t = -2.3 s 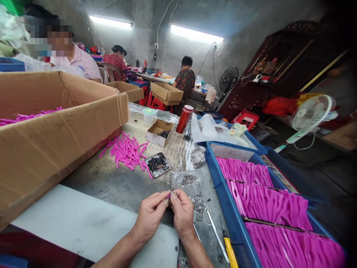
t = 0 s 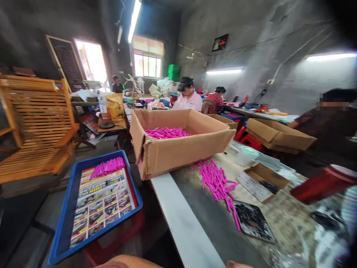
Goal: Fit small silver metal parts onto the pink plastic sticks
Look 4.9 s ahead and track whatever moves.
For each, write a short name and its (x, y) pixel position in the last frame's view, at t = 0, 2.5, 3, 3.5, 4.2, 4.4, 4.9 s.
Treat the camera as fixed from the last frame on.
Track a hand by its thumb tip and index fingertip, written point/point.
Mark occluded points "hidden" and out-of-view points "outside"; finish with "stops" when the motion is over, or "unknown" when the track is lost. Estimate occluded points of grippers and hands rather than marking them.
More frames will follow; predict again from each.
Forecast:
pink plastic stick: hidden hidden hidden hidden (217, 203) (227, 224) (249, 231)

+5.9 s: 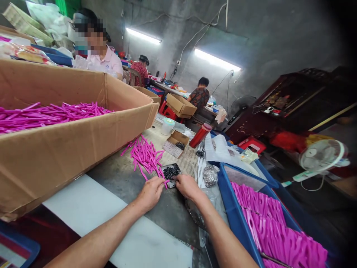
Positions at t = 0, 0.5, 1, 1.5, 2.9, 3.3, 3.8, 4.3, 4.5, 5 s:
left hand: (163, 184)/(168, 187) (164, 184)/(168, 185) (170, 184)/(167, 185) (169, 183)/(168, 183) (170, 187)/(169, 182) (169, 189)/(169, 184) (168, 183)/(170, 183) (171, 184)/(172, 187) (171, 185)/(174, 186) (171, 186)/(175, 183)
right hand: (179, 182)/(177, 183) (179, 181)/(175, 184) (174, 182)/(173, 185) (173, 185)/(173, 188) (174, 190)/(171, 190) (171, 192)/(168, 194) (173, 186)/(170, 188) (171, 180)/(170, 181) stops

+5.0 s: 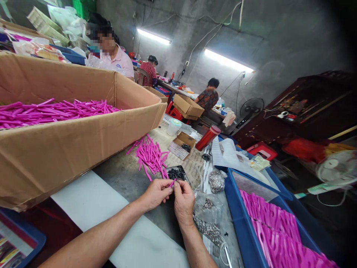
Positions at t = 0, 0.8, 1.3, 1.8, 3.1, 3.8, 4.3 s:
left hand: (176, 189)/(180, 187) (175, 191)/(176, 196) (176, 191)/(177, 194) (177, 191)/(176, 191) (177, 192)/(178, 192) (175, 192)/(176, 194) (176, 192)/(176, 196)
right hand: (176, 183)/(174, 185) (176, 183)/(175, 186) (202, 191)/(199, 188) (211, 201)/(206, 204) (188, 220)/(184, 224) stops

